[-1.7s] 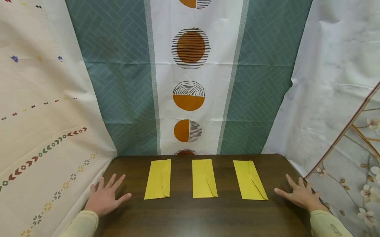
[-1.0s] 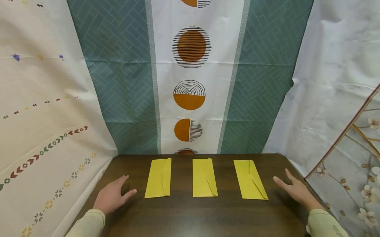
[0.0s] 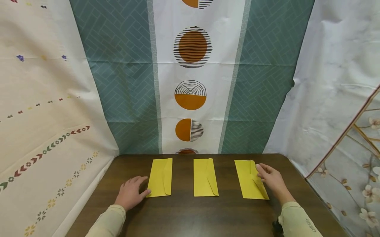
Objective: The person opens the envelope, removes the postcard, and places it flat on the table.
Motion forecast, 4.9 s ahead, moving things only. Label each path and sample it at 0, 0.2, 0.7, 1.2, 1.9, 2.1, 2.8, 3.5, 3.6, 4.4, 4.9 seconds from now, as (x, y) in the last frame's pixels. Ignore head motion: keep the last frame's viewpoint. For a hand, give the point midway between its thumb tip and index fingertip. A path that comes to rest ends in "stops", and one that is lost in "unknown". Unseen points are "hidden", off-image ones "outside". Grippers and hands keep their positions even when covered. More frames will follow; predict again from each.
right hand: (257, 165) (247, 165) (224, 166) (202, 170) (177, 177) (172, 180) (166, 184) (167, 182) (168, 181) (172, 179) (173, 178)

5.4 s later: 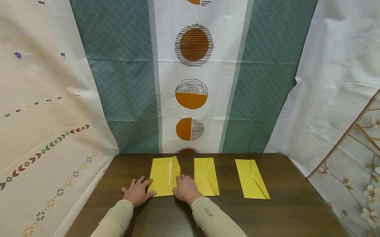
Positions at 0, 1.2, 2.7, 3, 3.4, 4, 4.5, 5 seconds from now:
left hand: (152, 187) (162, 182) stops
right hand: (174, 183) (172, 185) (168, 166) (172, 168) (171, 171) (167, 178) (171, 178) (180, 178)

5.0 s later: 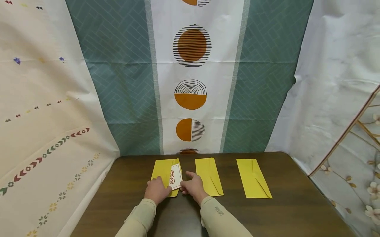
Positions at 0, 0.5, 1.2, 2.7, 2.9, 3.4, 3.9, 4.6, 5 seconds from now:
white postcard with red design: (174, 177) (174, 178) (180, 175) (184, 174) stops
right hand: (181, 179) (178, 181) (187, 177) (190, 178) (190, 178) (190, 177) (197, 174) (216, 171) (219, 170)

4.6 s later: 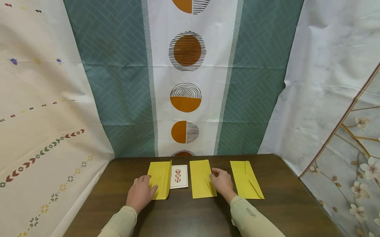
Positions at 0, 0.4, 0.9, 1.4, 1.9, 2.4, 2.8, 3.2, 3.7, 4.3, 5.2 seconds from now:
left hand: (151, 183) (159, 184) (170, 187) (179, 188) (188, 192) (192, 190) unknown
right hand: (210, 172) (213, 172) (213, 175) (213, 177) (211, 178) (209, 179) (208, 180) (206, 181) (204, 183) (207, 181) (208, 178)

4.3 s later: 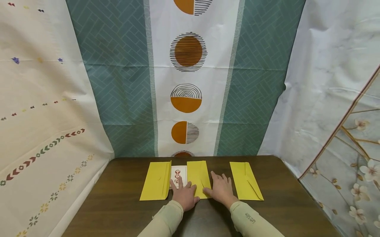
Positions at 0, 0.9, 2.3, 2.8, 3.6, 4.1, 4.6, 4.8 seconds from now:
left hand: (196, 193) (195, 193) (196, 194) (196, 193) (202, 188) (201, 183) stops
right hand: (206, 181) (208, 179) (216, 182) (210, 180) (211, 175) (210, 174) (209, 173) (207, 174)

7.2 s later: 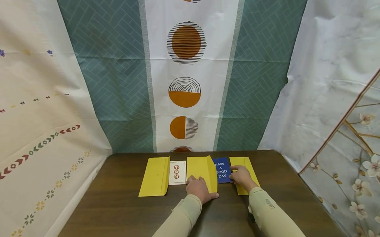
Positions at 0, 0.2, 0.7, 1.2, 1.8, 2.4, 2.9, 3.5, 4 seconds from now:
left hand: (206, 189) (206, 189) (207, 189) (207, 189) (209, 185) (242, 208) stops
right hand: (229, 173) (227, 173) (226, 172) (227, 171) (245, 169) (250, 177) (247, 178) (261, 176) (257, 179)

